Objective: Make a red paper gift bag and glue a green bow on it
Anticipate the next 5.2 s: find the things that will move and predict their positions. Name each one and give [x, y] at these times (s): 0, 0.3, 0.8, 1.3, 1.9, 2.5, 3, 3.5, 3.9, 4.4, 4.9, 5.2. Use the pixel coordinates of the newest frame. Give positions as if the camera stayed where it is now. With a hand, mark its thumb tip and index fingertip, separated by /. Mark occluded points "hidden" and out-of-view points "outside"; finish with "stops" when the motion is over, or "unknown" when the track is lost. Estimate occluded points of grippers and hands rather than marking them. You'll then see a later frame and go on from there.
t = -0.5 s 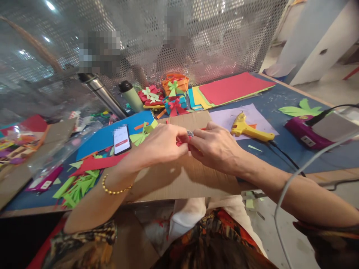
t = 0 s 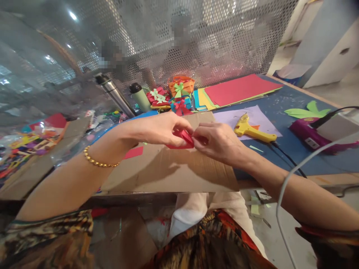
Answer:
folded red paper gift bag: [183, 140] [182, 138] [181, 141] [176, 136] [176, 134] [171, 130] [168, 129] [170, 132] stops
yellow hot glue gun: [248, 130] [248, 130] [248, 130] [248, 130] [244, 127] [241, 121] [229, 130] [215, 139] [215, 139] [213, 138] stops
left hand: [184, 144]/[188, 144] [184, 144]/[188, 145] [181, 143]/[187, 143] [180, 138]/[180, 142] [178, 135]/[181, 135] [176, 131]/[175, 134] [175, 129]/[172, 134] [179, 130]/[173, 139] [177, 131]/[173, 139] stops
right hand: [194, 138]/[196, 145] [195, 140]/[196, 145] [193, 139]/[190, 144] [242, 116]/[240, 122] [248, 133]/[253, 134] [236, 130]/[239, 128] unknown

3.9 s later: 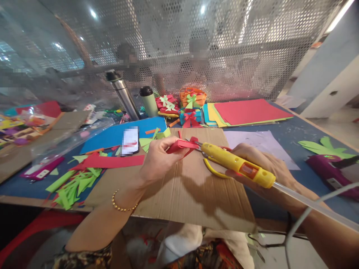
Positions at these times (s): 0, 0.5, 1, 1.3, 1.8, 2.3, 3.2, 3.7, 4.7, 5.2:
yellow hot glue gun: [238, 165] [238, 163] [237, 164] [237, 164] [238, 164] [238, 163] [238, 163] [238, 163] [248, 159] [259, 156]

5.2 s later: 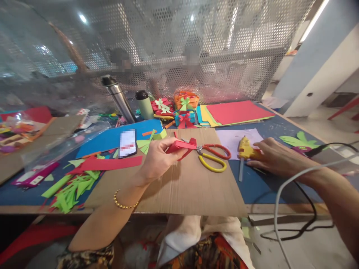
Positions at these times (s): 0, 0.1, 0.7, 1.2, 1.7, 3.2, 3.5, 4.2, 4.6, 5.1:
folded red paper gift bag: [182, 146] [182, 147] [188, 155] [187, 155] [187, 156] [188, 158] [193, 163] [197, 160] [187, 159] [187, 159]
left hand: [189, 149]/[187, 152] [190, 149]/[188, 152] [191, 155]/[195, 157] [190, 157]/[194, 158] [193, 158]/[194, 163] [194, 160]/[199, 152] [195, 161]/[202, 163] [197, 165]/[199, 167] [196, 162]/[199, 154] [194, 160]/[183, 167]
right hand: [249, 156]/[252, 153] [251, 152]/[244, 146] [198, 152]/[198, 156] [196, 155]/[196, 158] [196, 157]/[196, 163] [200, 157]/[201, 165] [201, 157]/[200, 166] [200, 159]/[200, 167] [203, 159]/[201, 164] [202, 157]/[200, 165]

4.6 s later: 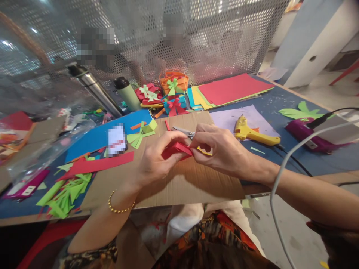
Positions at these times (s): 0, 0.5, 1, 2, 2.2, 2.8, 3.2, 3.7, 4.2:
folded red paper gift bag: [178, 150] [177, 150] [177, 150] [183, 154] stops
left hand: [187, 152]/[189, 143] [185, 150]/[174, 159] [186, 149]/[172, 160] [184, 153]/[181, 162] [184, 154]/[181, 164] [187, 154]/[178, 165] stops
right hand: [195, 147]/[194, 153] [193, 145]/[193, 153] [193, 144]/[193, 153] [188, 152]/[196, 158] [192, 155]/[193, 158] [191, 156]/[194, 158] [195, 156]/[199, 161] [199, 157]/[199, 161] [198, 153]/[199, 160]

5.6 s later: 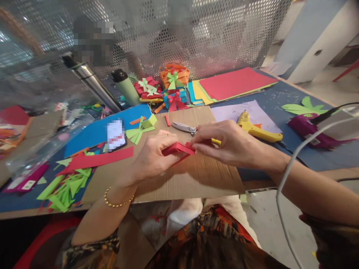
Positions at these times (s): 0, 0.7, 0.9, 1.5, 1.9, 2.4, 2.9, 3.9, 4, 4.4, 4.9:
folded red paper gift bag: [179, 149] [179, 148] [180, 149] [174, 141] [184, 142] [191, 132] [196, 142] [198, 141] [198, 144] [199, 147] [200, 147]
left hand: [187, 149]/[175, 160] [189, 146]/[183, 151] [189, 145]/[184, 153] [180, 132]/[179, 130] [187, 145]/[190, 142] [172, 138]/[179, 113] [182, 143]/[195, 132] [185, 148]/[195, 144] [186, 149]/[195, 143] [187, 147]/[196, 145] [188, 149]/[196, 150]
right hand: [196, 144]/[196, 152] [193, 142]/[194, 149] [197, 142]/[197, 150] [195, 125]/[198, 130] [192, 142]/[181, 123] [209, 125]/[204, 131] [207, 129]/[200, 133] [198, 136]/[199, 141] [194, 140]/[199, 142] [198, 135]/[196, 140] [200, 134]/[199, 141]

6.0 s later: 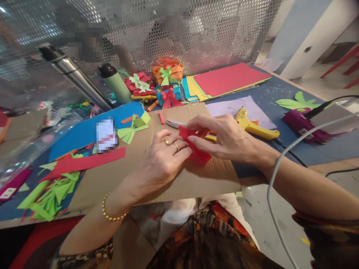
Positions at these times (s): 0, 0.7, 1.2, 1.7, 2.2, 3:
folded red paper gift bag: [196, 148] [198, 152] [199, 153] [199, 153] [199, 153] [176, 141]
left hand: [185, 151]/[193, 154] [194, 160]/[196, 160] [191, 162]/[195, 162] [197, 164]/[203, 162] [193, 163]/[201, 161] [169, 145]/[174, 145]
right hand: [193, 135]/[187, 131] [190, 148]/[179, 134] [194, 146]/[186, 140] [201, 147]/[200, 153] [198, 150]/[197, 150] [204, 135]/[196, 138]

